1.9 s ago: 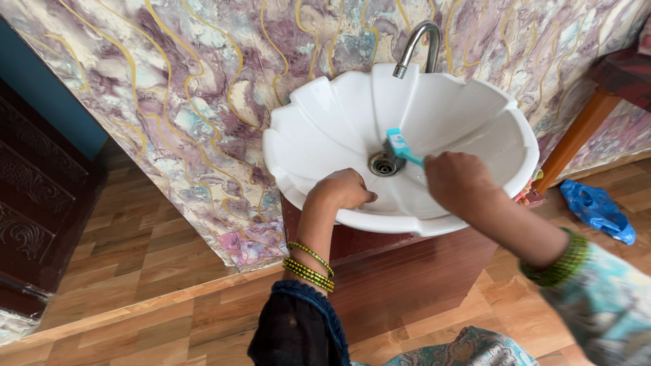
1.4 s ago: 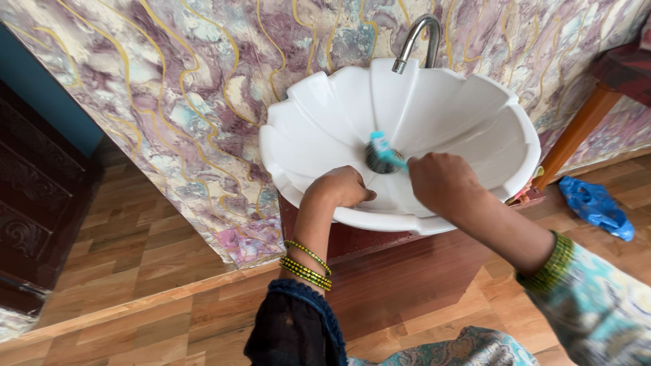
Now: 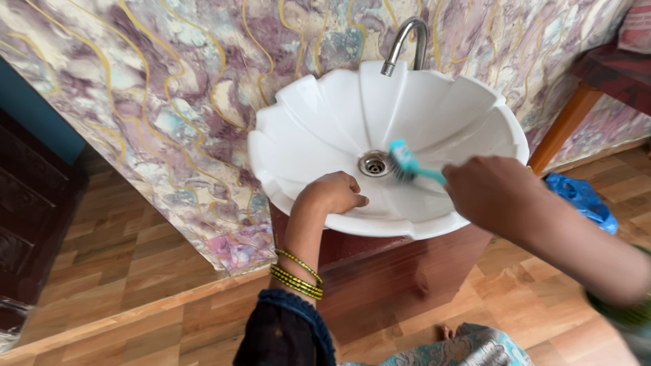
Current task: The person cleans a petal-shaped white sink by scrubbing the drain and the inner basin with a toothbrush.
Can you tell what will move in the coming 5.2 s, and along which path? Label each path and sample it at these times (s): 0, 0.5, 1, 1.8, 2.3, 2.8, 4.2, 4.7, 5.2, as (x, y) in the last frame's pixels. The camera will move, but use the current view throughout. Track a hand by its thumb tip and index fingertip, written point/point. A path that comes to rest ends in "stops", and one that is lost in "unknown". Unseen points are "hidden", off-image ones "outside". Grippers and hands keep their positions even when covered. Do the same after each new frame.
teal scrubbing brush: (412, 168) (400, 155) (385, 154) (409, 182) (415, 166) (403, 156) (404, 151) (401, 162) (387, 168)
right hand: (450, 188)/(463, 187) (433, 170)/(435, 173) (412, 169)/(416, 170) (457, 192)/(469, 193) (449, 185)/(458, 187) (439, 171)/(438, 174) (432, 186)/(410, 159) (428, 182)/(408, 157) (416, 185)/(390, 165)

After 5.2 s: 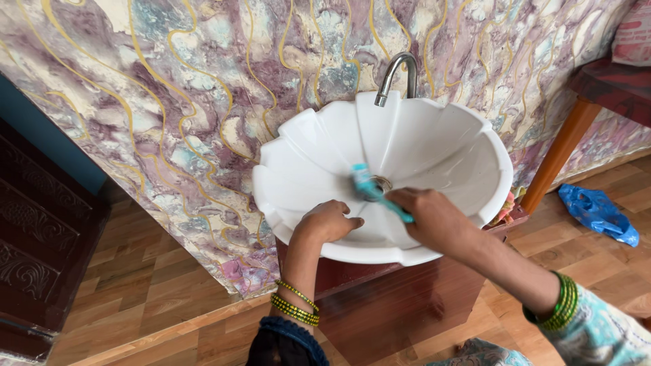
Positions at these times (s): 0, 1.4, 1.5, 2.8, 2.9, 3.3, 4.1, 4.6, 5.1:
teal scrubbing brush: (379, 197) (410, 210) (396, 212) (366, 198) (383, 180) (375, 209) (386, 186) (362, 197) (366, 206)
left hand: (362, 222)/(345, 211) (357, 217)/(341, 219) (356, 218)/(340, 222) (357, 216)/(341, 210) (357, 216)/(339, 223) (359, 219)/(341, 226) (356, 218)/(340, 213) stops
right hand: (407, 212)/(382, 195) (450, 226)/(421, 201) (442, 230)/(410, 208) (395, 213)/(372, 195) (409, 204)/(386, 184) (411, 225)/(384, 205) (412, 207)/(389, 186) (398, 218)/(372, 195) (396, 220)/(373, 200)

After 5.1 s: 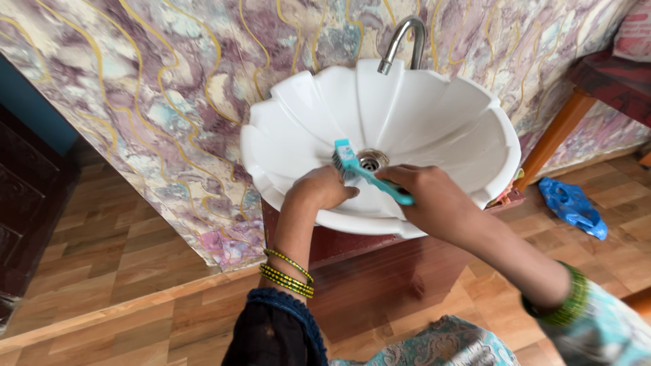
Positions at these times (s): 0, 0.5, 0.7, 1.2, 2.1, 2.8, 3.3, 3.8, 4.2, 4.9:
teal scrubbing brush: (370, 178) (395, 185) (385, 164) (363, 167) (404, 190) (381, 184) (394, 195) (416, 193) (410, 145) (396, 166)
left hand: (357, 192)/(339, 189) (359, 194)/(341, 189) (358, 193)/(341, 187) (354, 195)/(334, 197) (356, 197)/(340, 194) (348, 201)/(334, 206) (349, 200)/(339, 201) (347, 198)/(337, 196) (343, 195)/(334, 197) (365, 203)/(357, 174)
right hand: (401, 195)/(378, 172) (434, 207)/(407, 182) (408, 189)/(387, 166) (389, 192)/(365, 173) (454, 210)/(420, 185) (413, 204)/(387, 183) (439, 218)/(406, 191) (461, 213)/(426, 186) (428, 173)/(411, 155) (413, 177)/(408, 158)

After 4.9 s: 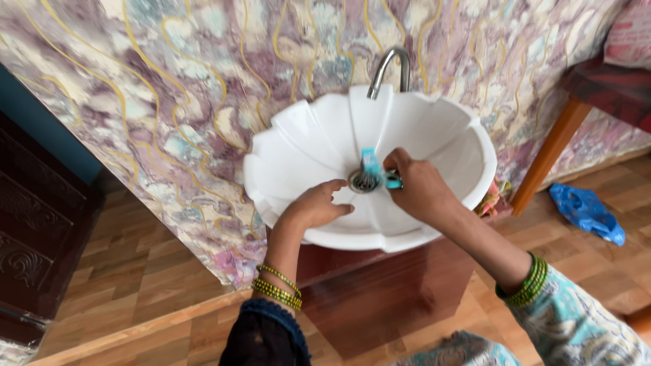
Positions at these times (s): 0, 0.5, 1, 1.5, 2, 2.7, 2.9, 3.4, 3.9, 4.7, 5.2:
teal scrubbing brush: (377, 172) (385, 184) (369, 184) (351, 183) (363, 205) (385, 170) (382, 162) (370, 176) (364, 178) (333, 183) (334, 171)
left hand: (353, 208)/(345, 181) (388, 181)/(376, 181) (390, 193)/(377, 185) (356, 200)/(355, 188) (370, 221)/(370, 207) (390, 194)/(388, 177) (388, 167)/(381, 158) (374, 181)/(369, 171) (362, 174)/(365, 173) (331, 178)/(327, 176) (335, 167)/(329, 167)
right hand: (394, 182)/(388, 164) (414, 194)/(401, 167) (423, 177)/(421, 174) (401, 195)/(404, 176) (419, 208)/(402, 193) (414, 186)/(406, 183) (415, 181)/(409, 180) (415, 183)/(408, 180) (413, 183)/(408, 179) (412, 179)/(408, 176) (412, 177)/(409, 175)

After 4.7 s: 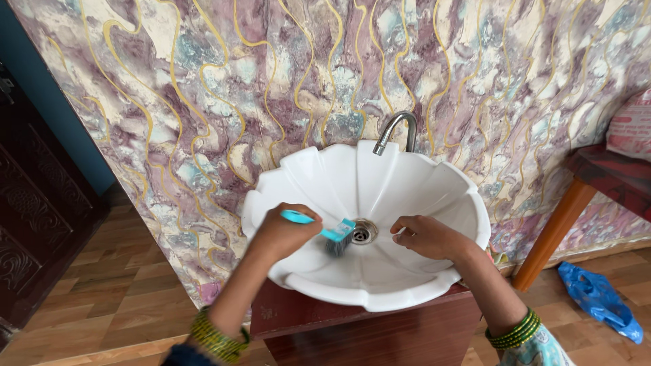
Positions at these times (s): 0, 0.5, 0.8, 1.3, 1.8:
teal scrubbing brush: (321, 230) (326, 219) (346, 229) (348, 229) (346, 234)
left hand: (320, 225)/(317, 222) (326, 216)/(322, 214) (345, 226)/(346, 223) (345, 222)/(347, 221) (341, 228)/(340, 226)
right hand: (397, 237)/(395, 233) (398, 235)/(397, 232) (401, 235)/(399, 230) (406, 228)/(404, 224) (404, 229)/(403, 225)

